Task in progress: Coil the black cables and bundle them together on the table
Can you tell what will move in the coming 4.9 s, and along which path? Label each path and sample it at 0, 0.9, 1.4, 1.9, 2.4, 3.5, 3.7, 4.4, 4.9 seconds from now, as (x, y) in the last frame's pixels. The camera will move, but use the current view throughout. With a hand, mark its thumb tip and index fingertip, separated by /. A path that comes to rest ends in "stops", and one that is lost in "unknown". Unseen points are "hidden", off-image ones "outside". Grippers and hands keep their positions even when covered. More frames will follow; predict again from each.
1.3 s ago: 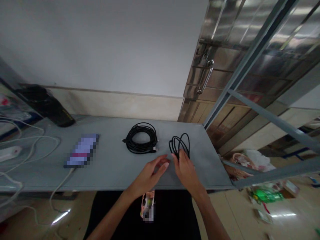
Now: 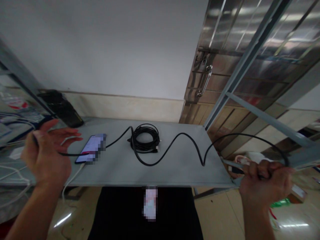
black cable: (162, 156) (193, 153) (183, 156) (185, 158) (173, 147) (141, 133) (142, 132) (144, 134) (144, 137)
left hand: (45, 128)/(60, 122) (180, 148)/(184, 146) (174, 148)/(174, 150) (178, 150)/(176, 150) (167, 132)/(171, 134) (139, 124)/(140, 128) (135, 123)/(141, 128) (140, 128)/(138, 124) (139, 134)/(138, 128)
right hand: (292, 162)/(270, 171) (191, 165)/(185, 154) (174, 169)/(169, 157) (170, 173)/(173, 160) (164, 163)/(158, 156) (147, 141)/(148, 145) (149, 140)/(149, 145) (157, 139)/(147, 137) (153, 145)/(148, 137)

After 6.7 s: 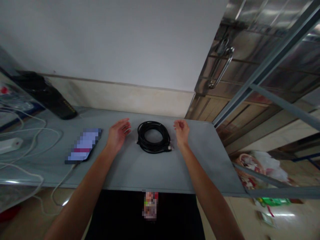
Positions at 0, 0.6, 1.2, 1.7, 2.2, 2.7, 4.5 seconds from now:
black cable: (154, 136) (154, 136) (154, 136) (154, 136) (160, 138) (193, 140) hidden
black cable with silver plugs: hidden hidden hidden hidden (160, 140) (193, 142) (195, 143)
black cable: hidden hidden hidden hidden (160, 140) (193, 142) (194, 143)
right hand: (176, 120)/(176, 122) (178, 120)/(178, 122) (178, 120)/(178, 121) (167, 123)/(167, 125) (152, 156)/(159, 149) (184, 155)/(191, 149) unknown

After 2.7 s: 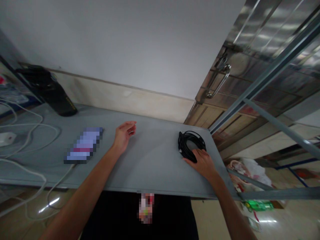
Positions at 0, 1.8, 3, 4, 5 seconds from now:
black cable: (192, 145) hidden (150, 136) (155, 128) (160, 131)
left hand: (135, 124)/(136, 124) (134, 123)/(135, 123) (144, 128)/(144, 127) (144, 127)/(146, 129) (105, 118)/(112, 115)

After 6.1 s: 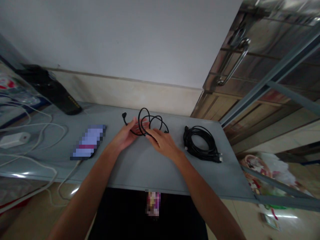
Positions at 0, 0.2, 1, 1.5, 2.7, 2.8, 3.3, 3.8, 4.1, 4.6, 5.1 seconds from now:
black cable: (147, 123) (147, 123) (156, 119) (165, 117) (144, 125) (146, 127) (150, 131) (149, 134) stops
left hand: (137, 117)/(143, 120) (140, 120)/(144, 120) (120, 114)/(127, 115) (118, 117)/(123, 116) (129, 117)/(141, 115) (132, 117)/(143, 117) (141, 120)/(140, 123) (146, 131)/(143, 122) (143, 129)/(144, 123) (137, 121)/(136, 120) (136, 121)/(134, 120)
right hand: (148, 137)/(144, 130) (145, 140)/(142, 132) (195, 117)/(186, 122) (209, 117)/(197, 121) (141, 141)/(143, 142) (140, 142)/(143, 142) (139, 146)/(149, 145) (141, 144)/(150, 147) (143, 142)/(149, 141) (174, 136)/(176, 132) (194, 150)/(195, 148)

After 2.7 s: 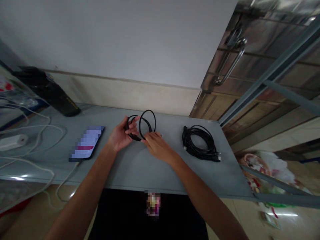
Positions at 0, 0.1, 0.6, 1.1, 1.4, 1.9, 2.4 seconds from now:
black cable: (142, 126) (145, 127) (149, 132) (148, 135) stops
left hand: (128, 118)/(139, 116) (130, 118)/(142, 117) (139, 121)/(139, 124) (144, 132)/(142, 122) (142, 129)/(142, 124) (136, 122)/(135, 121) (135, 121)/(132, 121)
right hand: (140, 142)/(142, 142) (139, 143)/(142, 142) (138, 147)/(148, 146) (140, 144)/(149, 148) (142, 143)/(148, 141) (173, 136)/(175, 132) (193, 150)/(194, 148)

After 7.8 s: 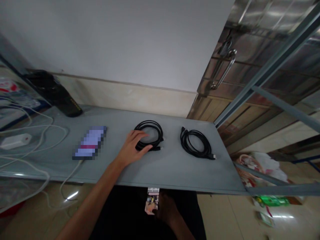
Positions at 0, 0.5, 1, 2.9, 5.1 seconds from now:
black cable: (197, 143) (197, 143) (197, 143) (194, 145) (182, 176)
left hand: (150, 145)/(148, 136) (154, 148)/(152, 145) (155, 147)/(152, 145) (196, 159)/(197, 155) (168, 156)/(169, 150)
right hand: (156, 213)/(155, 199) (156, 220)/(155, 208) (150, 215)/(152, 203) (150, 186)/(154, 176) unknown

